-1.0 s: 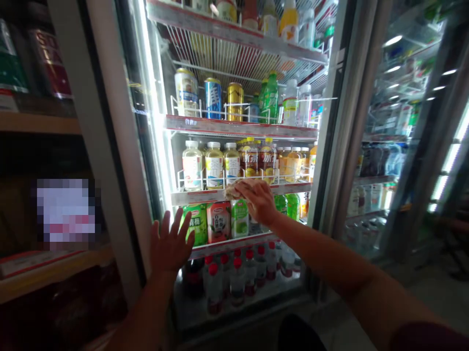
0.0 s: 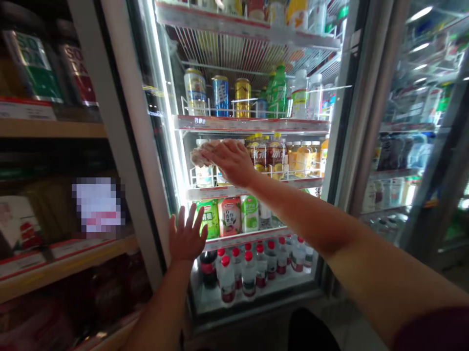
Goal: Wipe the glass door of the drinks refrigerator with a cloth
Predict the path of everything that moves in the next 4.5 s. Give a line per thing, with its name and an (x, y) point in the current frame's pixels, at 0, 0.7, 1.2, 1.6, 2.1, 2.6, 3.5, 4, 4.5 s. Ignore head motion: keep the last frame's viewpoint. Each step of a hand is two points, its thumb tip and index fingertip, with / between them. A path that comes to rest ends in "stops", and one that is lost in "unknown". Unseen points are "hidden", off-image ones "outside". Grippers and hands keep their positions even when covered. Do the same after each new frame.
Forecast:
beige cleaning cloth: (204, 155) (250, 133) (254, 137) (251, 152) (263, 133) (272, 130) (324, 87) (246, 128) (233, 107)
left hand: (205, 223)/(203, 209) (203, 225)/(202, 209) (212, 138)/(203, 111) (213, 142)/(205, 114) (217, 141)/(209, 113) (215, 140)/(204, 115) stops
right hand: (217, 158)/(200, 149) (260, 135)/(250, 123) (259, 143)/(248, 131) (259, 159)/(246, 150) (271, 138)/(263, 123) (282, 139)/(276, 121) (329, 102)/(329, 85) (258, 129)/(245, 120) (239, 119)/(230, 105)

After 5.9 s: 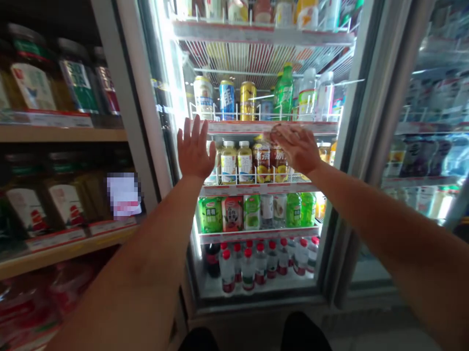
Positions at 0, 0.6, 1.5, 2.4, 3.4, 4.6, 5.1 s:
beige cleaning cloth: (280, 135) (309, 124) (328, 149) (293, 158) (231, 146) (212, 97) (211, 97)
right hand: (284, 140)/(272, 130) (315, 135)/(305, 124) (335, 162)/(328, 148) (300, 166)/(290, 154) (239, 152)/(228, 143) (214, 101)/(204, 93) (217, 107)/(203, 96)

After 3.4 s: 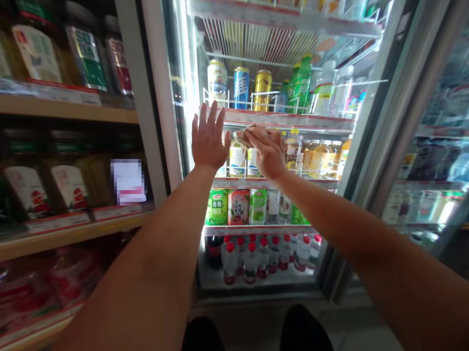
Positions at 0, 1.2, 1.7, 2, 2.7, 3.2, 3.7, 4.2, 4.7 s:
beige cleaning cloth: (247, 136) (232, 80) (232, 80) (235, 95) (263, 115) (302, 116) (327, 125) (340, 147) (316, 183)
right hand: (255, 142)/(244, 132) (235, 84)/(224, 76) (238, 92)/(223, 79) (240, 103)/(227, 94) (269, 122)/(260, 112) (306, 126)/(294, 115) (335, 132)/(321, 120) (345, 155)/(333, 141) (322, 187)/(311, 179)

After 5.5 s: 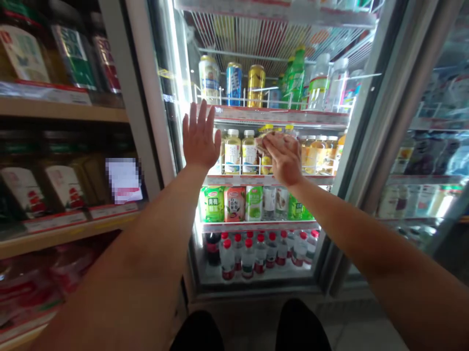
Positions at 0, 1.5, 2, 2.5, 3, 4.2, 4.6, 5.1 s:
beige cleaning cloth: (265, 143) (234, 152) (258, 162) (283, 177) (324, 179) (255, 209) (240, 209) (231, 218)
left hand: (219, 133)/(214, 107) (214, 146)/(212, 123) (214, 146)/(212, 124) (221, 156)/(213, 134) (216, 187)/(210, 167) (217, 188)/(213, 169) (217, 189)/(214, 169) (212, 218)/(212, 204)
right hand: (272, 150)/(261, 138) (239, 163)/(225, 154) (261, 170)/(249, 160) (290, 181)/(277, 175) (328, 186)/(318, 180) (262, 215)/(251, 207) (244, 216)/(234, 209) (238, 226)/(227, 219)

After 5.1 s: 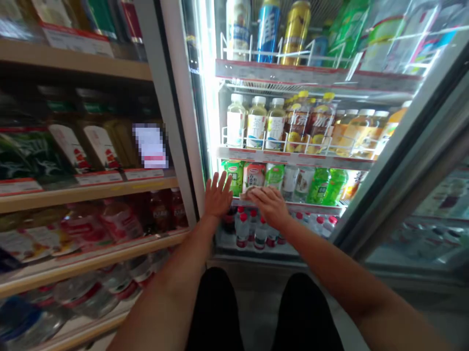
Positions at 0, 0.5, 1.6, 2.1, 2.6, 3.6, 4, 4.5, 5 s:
beige cleaning cloth: (251, 193) (243, 211) (294, 225) (323, 218) (345, 200) (257, 194) (244, 174) (245, 168) (220, 132)
left hand: (231, 191)/(232, 177) (230, 191)/(230, 177) (230, 190)/(226, 174) (231, 190)/(225, 175) (230, 190)/(227, 175) (228, 191)/(230, 178) (228, 192)/(230, 178) (252, 177)/(246, 157) (230, 151)/(233, 127)
right hand: (257, 202)/(247, 193) (246, 221)/(239, 213) (303, 229)/(291, 222) (328, 225)/(319, 218) (348, 208)/(347, 200) (263, 198)/(253, 190) (250, 180)/(241, 171) (281, 160)/(270, 142) (310, 152)/(308, 132)

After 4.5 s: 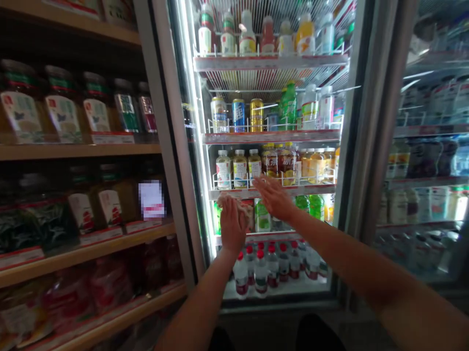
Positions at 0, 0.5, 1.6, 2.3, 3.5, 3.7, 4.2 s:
beige cleaning cloth: (234, 206) (212, 182) (233, 166) (241, 153) (285, 146) (270, 133) (268, 140)
left hand: (242, 213)/(234, 196) (221, 194)/(221, 177) (243, 180)/(243, 163) (248, 172)/(254, 157) (283, 164)/(296, 151) (271, 156)/(283, 139) (265, 161)/(279, 146)
right hand: (262, 195)/(250, 183) (283, 185)/(278, 171) (286, 185)/(279, 172) (299, 176)/(302, 161) (299, 175)/(302, 161) (299, 176)/(302, 161) (298, 152)/(301, 135)

